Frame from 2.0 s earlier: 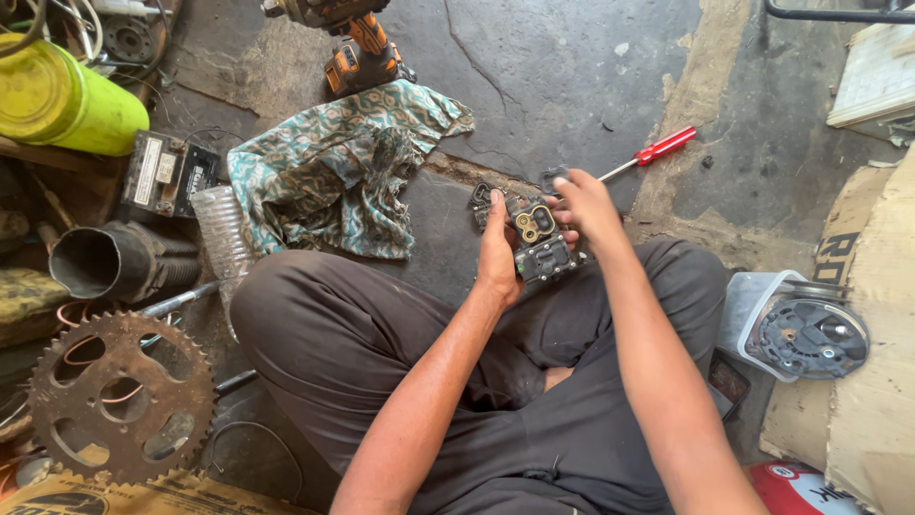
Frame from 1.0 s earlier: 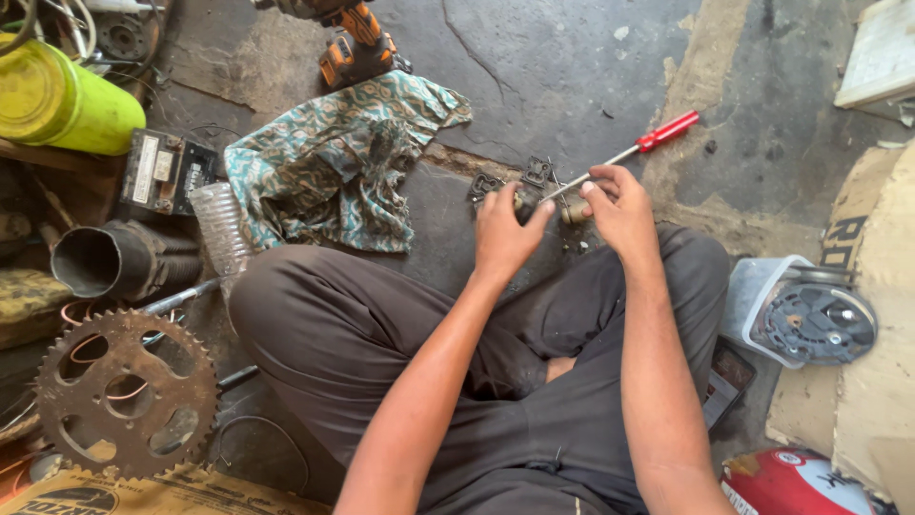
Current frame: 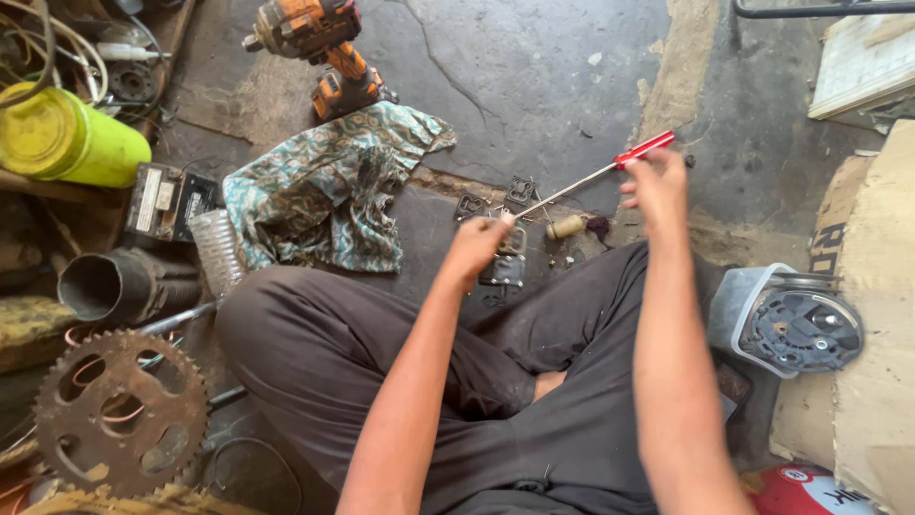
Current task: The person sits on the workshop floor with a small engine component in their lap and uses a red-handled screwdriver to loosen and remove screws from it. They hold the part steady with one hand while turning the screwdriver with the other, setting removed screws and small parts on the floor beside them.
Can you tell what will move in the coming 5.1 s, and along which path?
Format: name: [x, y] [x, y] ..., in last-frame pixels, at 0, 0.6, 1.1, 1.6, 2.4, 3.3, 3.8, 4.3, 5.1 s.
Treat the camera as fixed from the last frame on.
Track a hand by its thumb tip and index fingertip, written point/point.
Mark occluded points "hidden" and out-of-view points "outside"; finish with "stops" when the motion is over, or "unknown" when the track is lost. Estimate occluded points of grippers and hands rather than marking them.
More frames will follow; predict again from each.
red-handled screwdriver: [606, 169] [613, 173] [702, 238] [637, 303] [587, 285] [563, 399] [587, 376] [573, 392] [580, 393]
small metal engine component: [505, 260] [520, 258] [507, 259] [526, 267] [527, 270] [524, 257] stops
left hand: [512, 216]/[510, 226] [530, 237]/[521, 222] [488, 287]/[469, 253] [504, 273]/[525, 242] [514, 285]/[529, 254] [515, 272]/[532, 239] stops
right hand: [628, 151]/[647, 140] [627, 133]/[680, 120] [763, 222]/outside [685, 274]/[823, 272] [627, 262]/[716, 247] [641, 217]/[677, 199] [672, 203]/[691, 223] [690, 200]/[666, 215] [687, 198]/[667, 210]

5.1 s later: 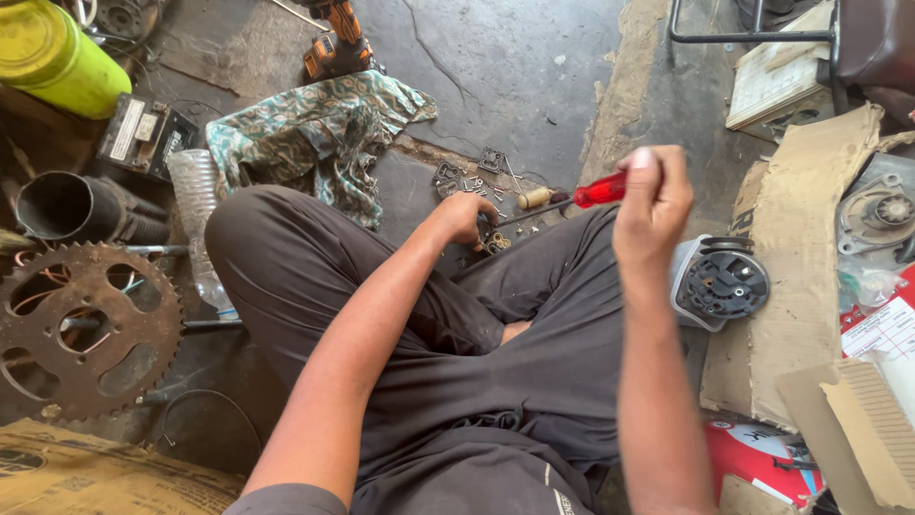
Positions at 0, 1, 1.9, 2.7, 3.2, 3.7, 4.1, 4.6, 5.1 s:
red-handled screwdriver: [579, 199] [581, 201] [545, 206] [541, 185] [560, 184] [559, 182] [552, 183] [559, 179] [551, 182]
left hand: [477, 250]/[495, 222] [486, 250]/[504, 221] [487, 250]/[503, 222] [472, 234]/[491, 206] [466, 225]/[480, 210] [492, 219]/[515, 210] [503, 217]/[530, 209] [517, 213]/[524, 202] [527, 218]/[530, 198]
right hand: [641, 147]/[623, 165] [590, 203]/[610, 195] [588, 201]/[581, 187] [581, 111]/[569, 130] [632, 122]/[588, 147] [639, 109]/[587, 150] [634, 110]/[575, 147] [639, 134]/[594, 137] [640, 118]/[577, 151]

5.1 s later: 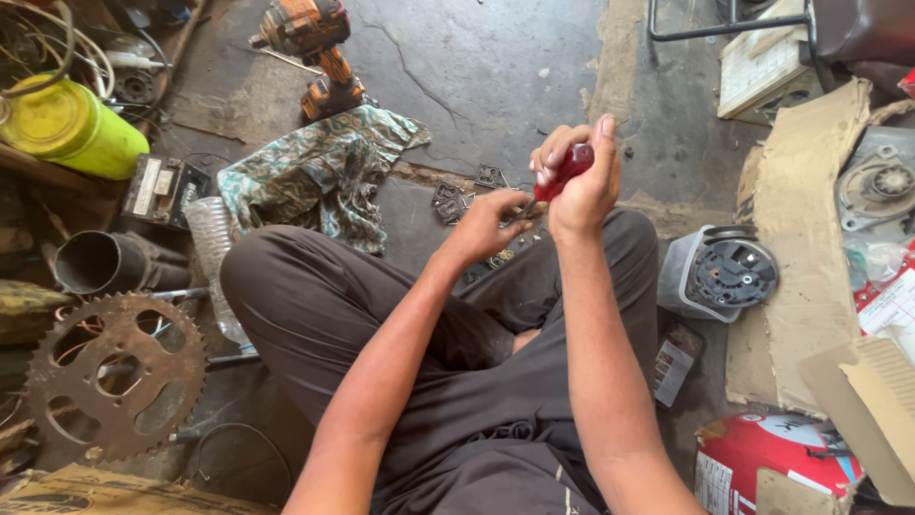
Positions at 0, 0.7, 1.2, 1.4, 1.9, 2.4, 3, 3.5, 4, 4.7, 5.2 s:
left hand: [529, 227]/[529, 209] [532, 222]/[523, 208] [528, 214]/[537, 200] [527, 217]/[529, 203] [520, 229]/[528, 212] [522, 243]/[524, 224] [508, 240]/[519, 223] [518, 233]/[515, 211] stops
right hand: [621, 121]/[566, 159] [594, 122]/[564, 129] [585, 124]/[569, 131] [594, 127]/[553, 128] [598, 138]/[549, 158] [571, 165]/[552, 162] [578, 162]/[528, 176] [577, 157]/[551, 145] [582, 144]/[541, 160] [592, 144]/[549, 160] [596, 149]/[542, 167]

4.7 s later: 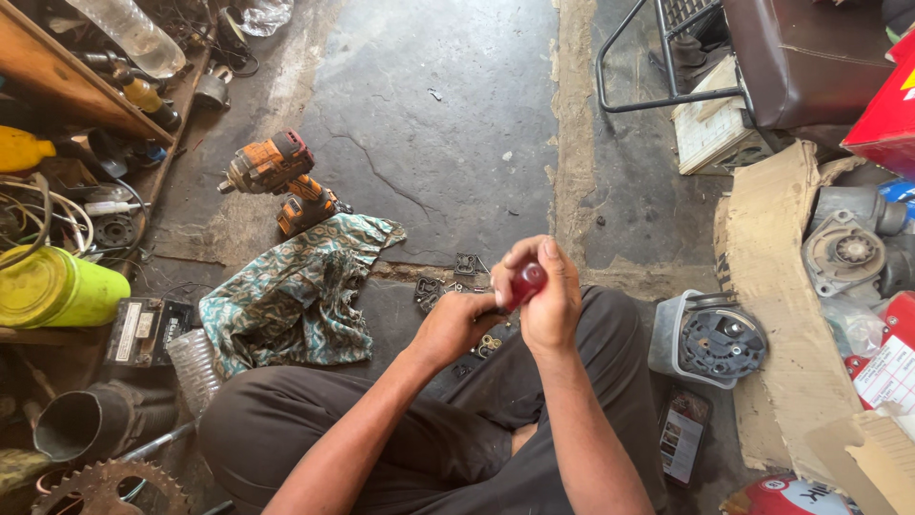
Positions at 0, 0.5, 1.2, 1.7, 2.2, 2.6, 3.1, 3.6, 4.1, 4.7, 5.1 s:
red-handled screwdriver: [516, 293] [516, 289] [520, 300] [524, 302] [511, 295] [523, 299] [565, 313] [575, 319] [566, 323] [560, 324] [555, 326]
left hand: [503, 321]/[508, 303] [505, 322]/[510, 296] [479, 333]/[484, 324] [483, 335]/[483, 323] [484, 336]/[484, 322] [482, 335]/[484, 321] [484, 333]/[483, 326] [487, 330]/[487, 317] [488, 330]/[478, 332] [494, 329]/[479, 333] [490, 339]/[487, 318]
right hand: [558, 243]/[520, 261] [563, 249]/[514, 269] [572, 259]/[520, 279] [575, 261]/[523, 271] [548, 252]/[513, 273] [587, 266]/[536, 273] [664, 270]/[601, 285] [674, 280]/[616, 291] [655, 276]/[604, 292] [644, 274]/[598, 292] [634, 274]/[587, 293]

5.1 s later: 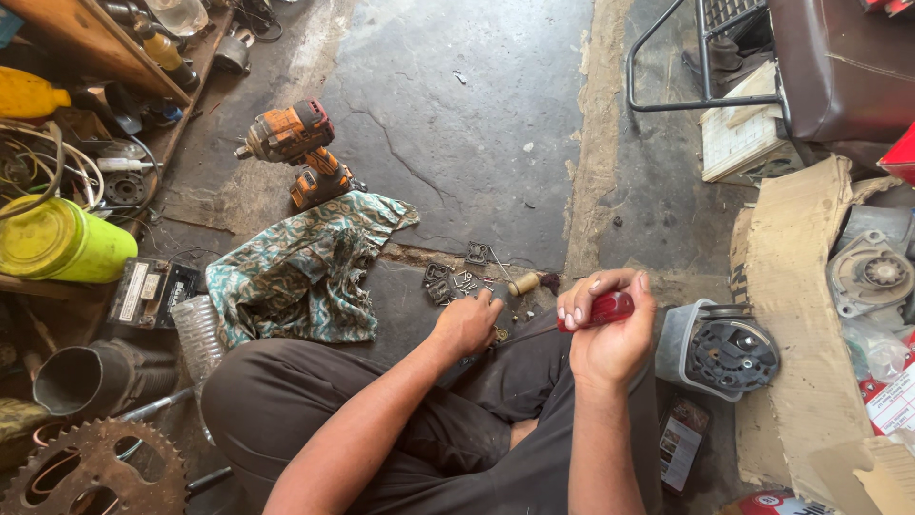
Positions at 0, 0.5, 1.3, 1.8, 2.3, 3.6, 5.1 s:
red-handled screwdriver: [566, 323] [563, 322] [569, 328] [564, 326] [565, 320] [555, 312] [539, 310]
left hand: [493, 331]/[491, 310] [493, 318]/[489, 307] [475, 307]/[485, 295] [469, 327]/[485, 324] [473, 329]/[486, 322] [471, 347]/[485, 315] [470, 345]/[484, 316]
right hand: [652, 277]/[602, 292] [642, 282]/[590, 293] [668, 302]/[609, 319] [659, 300]/[603, 309] [663, 315]/[612, 300] [589, 293]/[558, 298] [594, 265]/[562, 293]

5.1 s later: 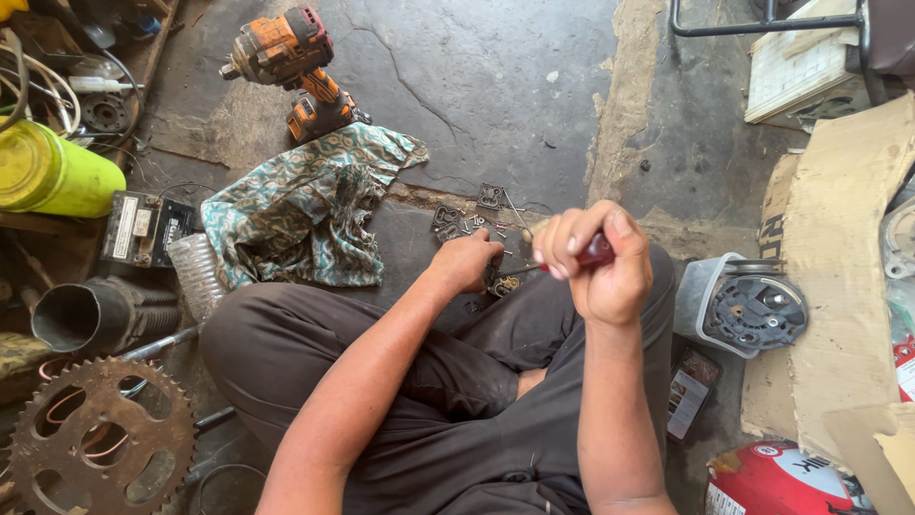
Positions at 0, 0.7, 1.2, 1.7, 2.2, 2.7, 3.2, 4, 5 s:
red-handled screwdriver: [558, 262] [571, 259] [563, 264] [554, 259] [553, 263] [565, 262] [562, 265] [539, 262] [556, 262]
left hand: [478, 292]/[493, 263] [477, 292]/[493, 262] [479, 292]/[493, 263] [478, 286]/[493, 263] [493, 283]/[497, 257] stops
right hand: [624, 214]/[585, 244] [624, 231]/[582, 238] [635, 212]/[581, 246] [635, 222]/[576, 249] [640, 229]/[589, 244] [626, 247]/[585, 238] [625, 253]/[583, 240] [602, 232]/[559, 243] [616, 243]/[576, 239]

